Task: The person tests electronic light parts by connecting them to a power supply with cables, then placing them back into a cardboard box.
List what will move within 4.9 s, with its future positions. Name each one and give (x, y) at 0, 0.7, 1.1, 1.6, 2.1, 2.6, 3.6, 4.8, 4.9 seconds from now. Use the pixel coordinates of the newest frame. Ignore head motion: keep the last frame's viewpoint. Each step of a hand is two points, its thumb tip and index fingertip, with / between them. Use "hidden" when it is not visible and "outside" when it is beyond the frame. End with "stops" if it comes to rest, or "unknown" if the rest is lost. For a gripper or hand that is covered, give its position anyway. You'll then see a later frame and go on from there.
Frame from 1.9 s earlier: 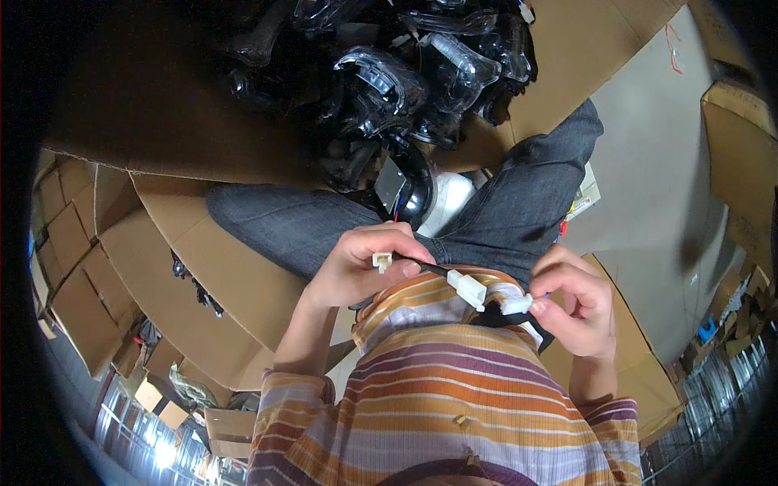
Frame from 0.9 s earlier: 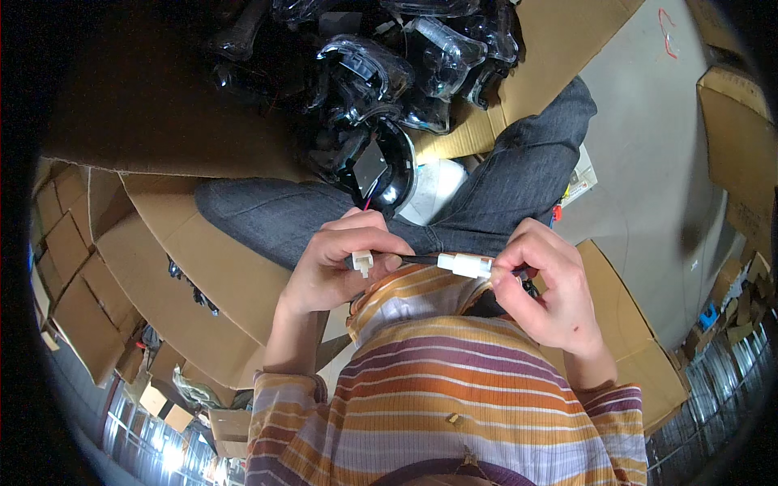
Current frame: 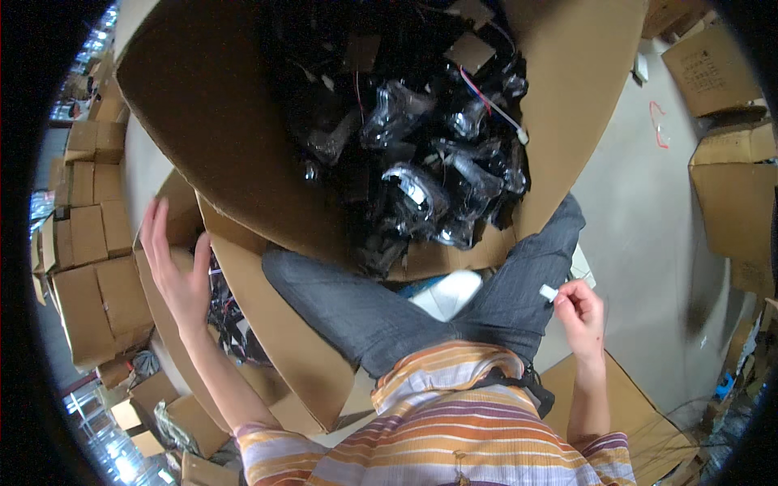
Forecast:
white power test connector with cable: (550, 293) (507, 315) (478, 326) (493, 318) (494, 323) (495, 329) (527, 335) (523, 341) (525, 343)
black lamp with clear lens and wires: (468, 63) (468, 63) (468, 63) (468, 63) (465, 60) (452, 263) (441, 276) (453, 293) (450, 292)
left hand: (199, 230)/(165, 199) outside outside (463, 83)/(466, 78) (468, 88)/(473, 82) (477, 199)/(489, 202) (465, 333)/(479, 327) (459, 345)/(471, 340) (457, 346)/(469, 339)
right hand: (557, 296)/(558, 301) (518, 323)/(518, 323) (489, 334)/(490, 329) (506, 327)/(505, 323) unknown

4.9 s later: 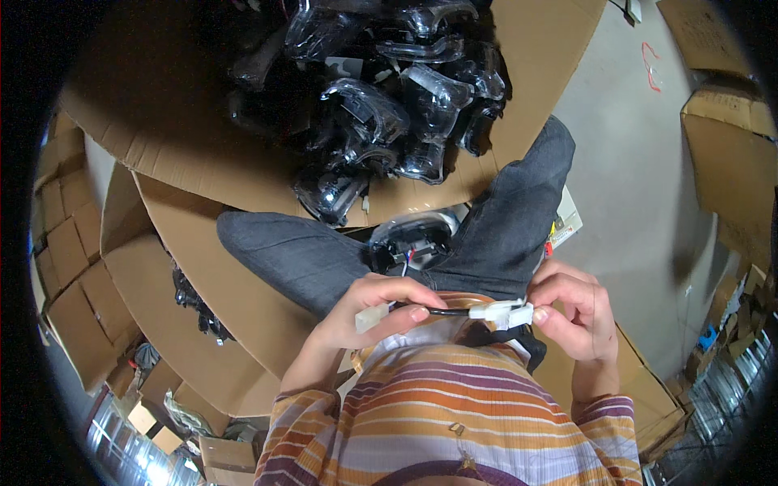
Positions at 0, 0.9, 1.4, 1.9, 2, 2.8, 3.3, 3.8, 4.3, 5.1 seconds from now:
white power test connector with cable: (520, 316) (511, 299) (552, 286) (517, 285) (515, 285) (466, 275) (457, 275) (459, 280) (457, 287) (458, 298)
black lamp with clear lens and wires: (411, 243) (374, 225) (321, 268) (174, 286) (170, 281) hidden hidden hidden hidden hidden
black lamp with clear lens and wires: (328, 194) (328, 194) (328, 194) (328, 194) (328, 194) (363, 189) (354, 200) (380, 197) (406, 203) (403, 203)
left hand: (426, 318)/(442, 309) (438, 305)/(446, 292) (233, 397)/(223, 368) (155, 312)/(149, 306) (167, 301)/(153, 294) (333, 172)/(323, 172) (347, 196)/(341, 184) (414, 237)/(415, 231) (413, 188)/(397, 189) (416, 264)/(425, 250)
right hand: (532, 310)/(532, 310) (528, 299)/(532, 303) (553, 289)/(555, 289) (529, 287)/(530, 289) (525, 287)/(525, 288) (482, 275)/(483, 280) (473, 276)/(473, 278) (472, 282)/(474, 282) (473, 289)/(472, 289) (475, 298)/(477, 295)

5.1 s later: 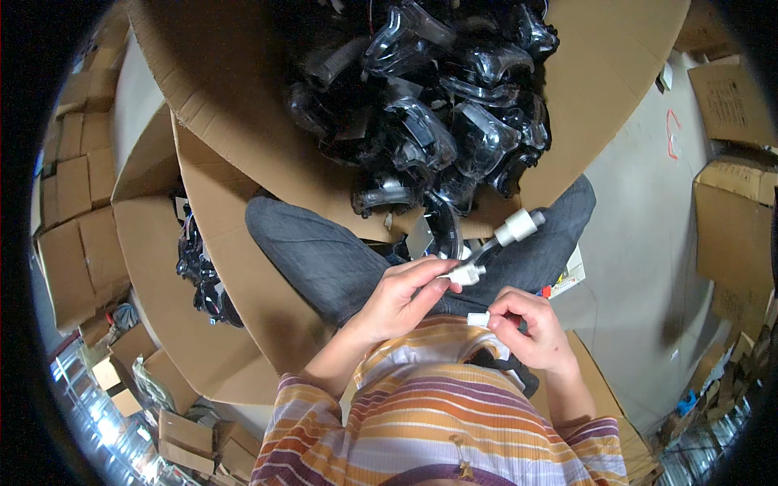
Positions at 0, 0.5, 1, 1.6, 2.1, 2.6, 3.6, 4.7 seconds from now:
white power test connector with cable: (478, 320) (494, 316) (493, 290) (516, 322) (523, 322) (500, 319) (503, 307) (483, 301)
black lamp with clear lens and wires: (440, 227) (427, 228) (439, 226) (442, 235) (445, 241) (445, 242) (205, 252) hidden
left hand: (445, 284)/(455, 272) (438, 288)/(458, 272) (439, 284)/(462, 267) (444, 309)/(463, 297) (435, 306)/(450, 302) (437, 309)/(443, 312) (189, 241)/(186, 229) (405, 117)/(392, 120)
right hand: (493, 322)/(495, 319) (502, 317)/(503, 320) (507, 299)/(510, 304) (531, 322)/(531, 322) (537, 322)/(539, 323) (519, 321)/(524, 319) (515, 313)/(517, 311) (495, 307)/(498, 305)

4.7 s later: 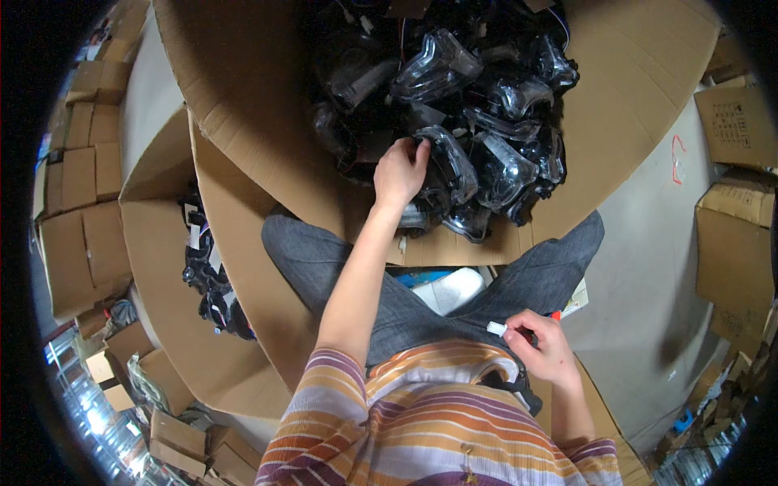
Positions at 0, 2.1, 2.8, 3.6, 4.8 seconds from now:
white power test connector with cable: (496, 328) (524, 346) (523, 343) (509, 344) (534, 345)
black lamp with clear lens and wires: (447, 164) (463, 283) (447, 282) (455, 278) (453, 277)
left hand: (425, 145)/(412, 145) (477, 329)/(488, 322) (472, 337)/(484, 326) (472, 342)/(470, 340) (460, 339)/(470, 335)
right hand: (507, 334)/(510, 332) (534, 350)/(536, 343) (531, 346)/(534, 341) (523, 348)/(526, 348) (551, 342)/(553, 336)

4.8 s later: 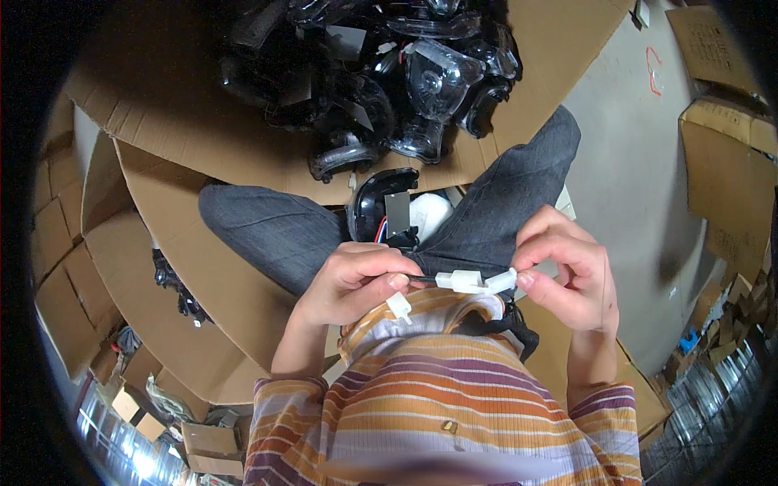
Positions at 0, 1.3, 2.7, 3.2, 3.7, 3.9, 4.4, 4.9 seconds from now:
white power test connector with cable: (500, 282) (495, 266) (458, 259) (455, 256) (455, 256) (449, 258) (454, 230) (450, 208)
black lamp with clear lens and wires: (382, 207) (135, 300) hidden hidden hidden hidden hidden hidden
black lamp with clear lens and wires: (362, 109) (362, 109) (369, 97) (379, 144) (397, 167) (395, 174) (377, 205) (355, 208)
left hand: (406, 282)/(418, 276) (95, 384)/(91, 369) (398, 93)/(387, 88) (394, 168)/(400, 163) (373, 138)/(371, 148) (384, 139)/(393, 146) (402, 170)/(410, 174) (415, 204)/(418, 209)
right hand: (523, 276)/(524, 268) (514, 266)/(515, 262) (477, 260)/(478, 255) (472, 256)/(474, 255) (473, 256)/(474, 254) (469, 259)/(469, 257) (468, 234)/(473, 230) (464, 209)/(470, 208)

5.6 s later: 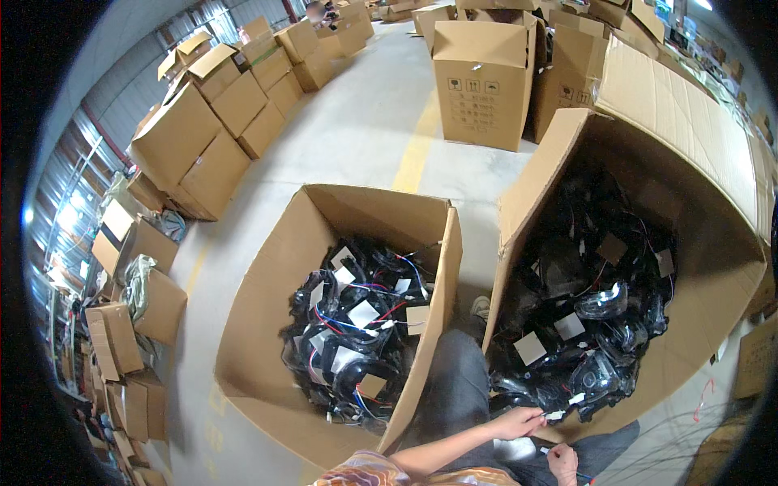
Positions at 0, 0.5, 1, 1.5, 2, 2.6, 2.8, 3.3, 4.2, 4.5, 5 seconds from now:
left hand: (543, 420)/(541, 425) (541, 420)/(540, 422) (535, 434)/(534, 434) (547, 439)/(544, 436) (553, 428)/(550, 427) (552, 427)/(549, 426) (551, 429)/(547, 427) (551, 429)/(549, 427) stops
right hand: (552, 452)/(553, 452) (550, 456)/(552, 456) (548, 465)/(548, 467) (547, 466)/(550, 468) (555, 463)/(555, 464) (549, 461)/(552, 462) stops

